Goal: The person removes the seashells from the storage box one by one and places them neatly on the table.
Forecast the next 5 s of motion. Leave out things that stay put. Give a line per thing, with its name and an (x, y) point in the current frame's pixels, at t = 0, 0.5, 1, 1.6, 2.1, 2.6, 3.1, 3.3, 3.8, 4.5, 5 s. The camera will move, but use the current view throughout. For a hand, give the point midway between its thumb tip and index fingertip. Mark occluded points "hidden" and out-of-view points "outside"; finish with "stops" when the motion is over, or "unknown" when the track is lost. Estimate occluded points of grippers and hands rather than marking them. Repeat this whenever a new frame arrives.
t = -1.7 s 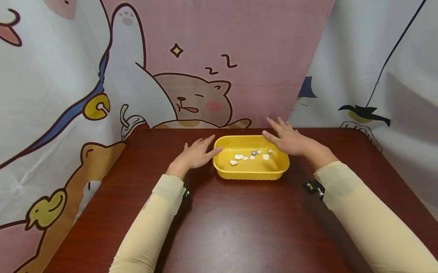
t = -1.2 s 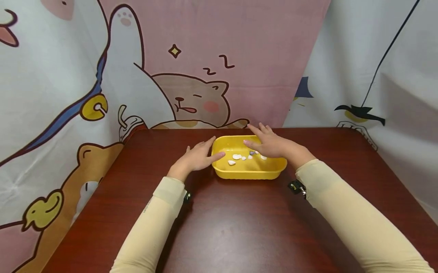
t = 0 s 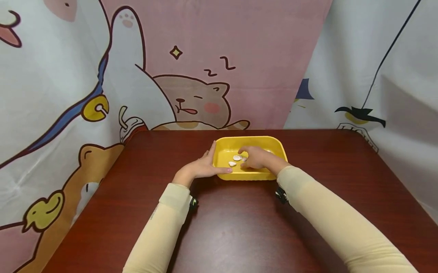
small white seashell: (244, 159) (244, 159) (244, 159) (244, 160) (244, 160) (244, 160) (245, 159) (245, 159) (242, 151) (225, 187) (222, 199)
right hand: (245, 160) (248, 161) (249, 162) (249, 162) (249, 162) (249, 162) (250, 162) (250, 162) (248, 154) (230, 190) (226, 202)

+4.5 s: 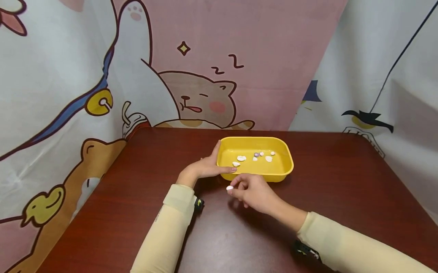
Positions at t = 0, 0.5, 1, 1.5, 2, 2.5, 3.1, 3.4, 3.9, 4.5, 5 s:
small white seashell: (230, 188) (226, 200) stops
right hand: (235, 191) (230, 203) (230, 203) (229, 204) (227, 187) (252, 149) (257, 152) (263, 157) (261, 156) (266, 156) (260, 156)

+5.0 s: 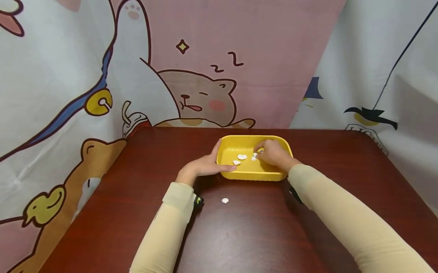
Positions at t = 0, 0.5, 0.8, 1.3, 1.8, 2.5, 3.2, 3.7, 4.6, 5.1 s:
small white and purple seashell: (255, 155) (256, 155) (256, 154) (256, 156) (254, 145) (235, 186) (235, 201) (235, 204) (234, 200) (234, 200)
right hand: (260, 154) (260, 155) (260, 156) (260, 157) (259, 148) (240, 188) (242, 204) (240, 206) (238, 204) (235, 201)

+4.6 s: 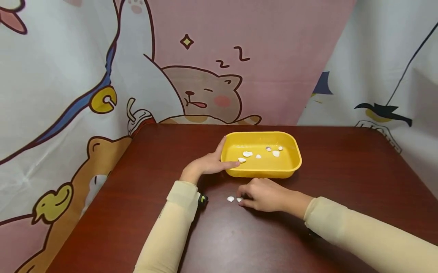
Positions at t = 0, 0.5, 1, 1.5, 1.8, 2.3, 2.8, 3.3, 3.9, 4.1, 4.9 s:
right hand: (244, 203) (241, 201) (264, 142) (273, 146) (277, 152) (275, 151) (271, 153) (271, 156) stops

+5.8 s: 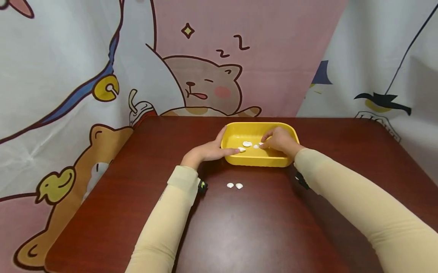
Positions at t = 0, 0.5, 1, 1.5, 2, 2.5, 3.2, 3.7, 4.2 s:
small white seashell: (261, 143) (258, 144) (257, 145) (257, 131) (241, 172) (221, 166) (198, 160) stops
left hand: (237, 136) (236, 137) (236, 137) (236, 137) (236, 137) (237, 137) (237, 137) (232, 133) (182, 132)
right hand: (267, 145) (263, 146) (263, 147) (261, 134) (254, 171) (240, 178) (216, 175) (210, 174) (204, 166)

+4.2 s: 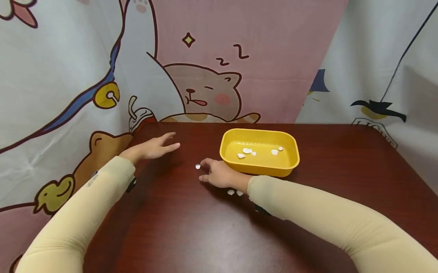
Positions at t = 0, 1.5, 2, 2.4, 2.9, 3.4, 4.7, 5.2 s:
small white seashell: (198, 166) (212, 178) (245, 173) (263, 181) (258, 192) (255, 193) (251, 192) (251, 193)
right hand: (204, 172) (215, 182) (250, 176) (266, 185) (262, 196) (259, 196) (255, 194) (257, 150)

